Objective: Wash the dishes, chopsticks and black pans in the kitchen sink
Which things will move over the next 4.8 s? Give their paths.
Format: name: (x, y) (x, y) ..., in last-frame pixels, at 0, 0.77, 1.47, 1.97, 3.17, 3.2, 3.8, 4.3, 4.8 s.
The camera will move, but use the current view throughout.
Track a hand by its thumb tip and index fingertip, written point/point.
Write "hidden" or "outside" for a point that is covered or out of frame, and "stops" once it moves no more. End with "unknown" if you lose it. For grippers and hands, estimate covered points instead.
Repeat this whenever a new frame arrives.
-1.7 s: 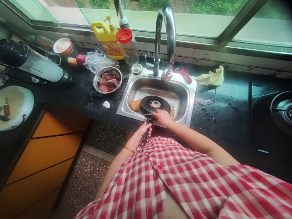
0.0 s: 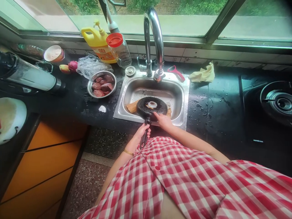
black frying pan: (151, 108) (152, 108) (151, 106) (147, 103) stops
right hand: (157, 118)/(156, 112) (161, 118)/(158, 109) (162, 115)/(157, 107) (163, 114)/(158, 107) (158, 110)/(154, 103) (158, 110)/(154, 103) (156, 110)/(153, 103) (151, 113)/(149, 105) (151, 114)/(148, 106)

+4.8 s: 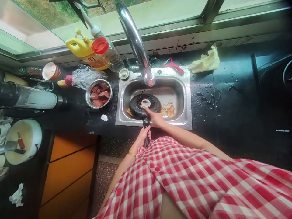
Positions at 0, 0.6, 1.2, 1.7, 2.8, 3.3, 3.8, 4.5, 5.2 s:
black frying pan: (145, 106) (145, 106) (145, 107) (145, 104) (150, 100) (154, 102) (152, 105) (153, 100) (151, 101)
left hand: (151, 125)/(150, 128) (152, 125)/(151, 128) (151, 125)/(151, 128) (149, 127)/(148, 123) (147, 124)/(147, 113) (147, 128)/(147, 116) (145, 128)/(144, 120) (154, 99)/(151, 101) (150, 99)/(148, 98)
right hand: (152, 116)/(148, 109) (155, 117)/(149, 108) (152, 121)/(147, 112) (158, 112)/(150, 104) (160, 103)/(149, 96) (162, 88)/(157, 82) (158, 89)/(153, 84) (160, 97)/(151, 89) (156, 92)/(151, 86)

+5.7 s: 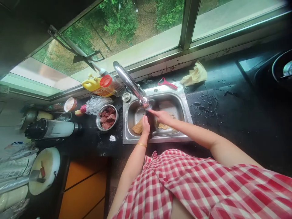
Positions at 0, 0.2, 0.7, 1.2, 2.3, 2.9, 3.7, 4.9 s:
black frying pan: (151, 119) (151, 118) (151, 118) (151, 116) (149, 118) (150, 126) stops
right hand: (156, 115)/(149, 110) (158, 116)/(150, 110) (157, 119)/(148, 114) (159, 116)/(150, 109) (154, 119)/(150, 113) (149, 126)/(144, 125) (151, 126)/(146, 124) (151, 124)/(147, 122)

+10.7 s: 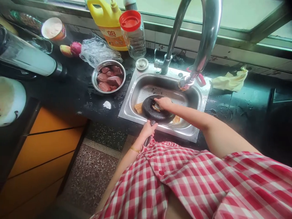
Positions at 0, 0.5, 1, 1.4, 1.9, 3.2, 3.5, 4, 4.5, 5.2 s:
right hand: (160, 105)/(155, 101) (162, 104)/(156, 101) (161, 113)/(152, 109) (162, 111)/(152, 108) (161, 107)/(153, 102) (160, 111)/(151, 106) (159, 108)/(151, 102) (159, 105)/(152, 99) (159, 103)/(154, 97) (163, 106)/(157, 99)

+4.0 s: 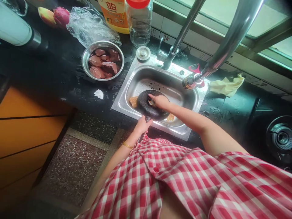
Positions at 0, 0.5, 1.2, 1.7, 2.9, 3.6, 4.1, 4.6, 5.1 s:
right hand: (156, 103)/(150, 95) (156, 100)/(152, 93) (159, 104)/(154, 96) (164, 117)/(158, 108) (169, 115)/(164, 108) (159, 124)/(152, 117) (158, 122)/(151, 116) (160, 121)/(151, 116) (162, 120)/(154, 115)

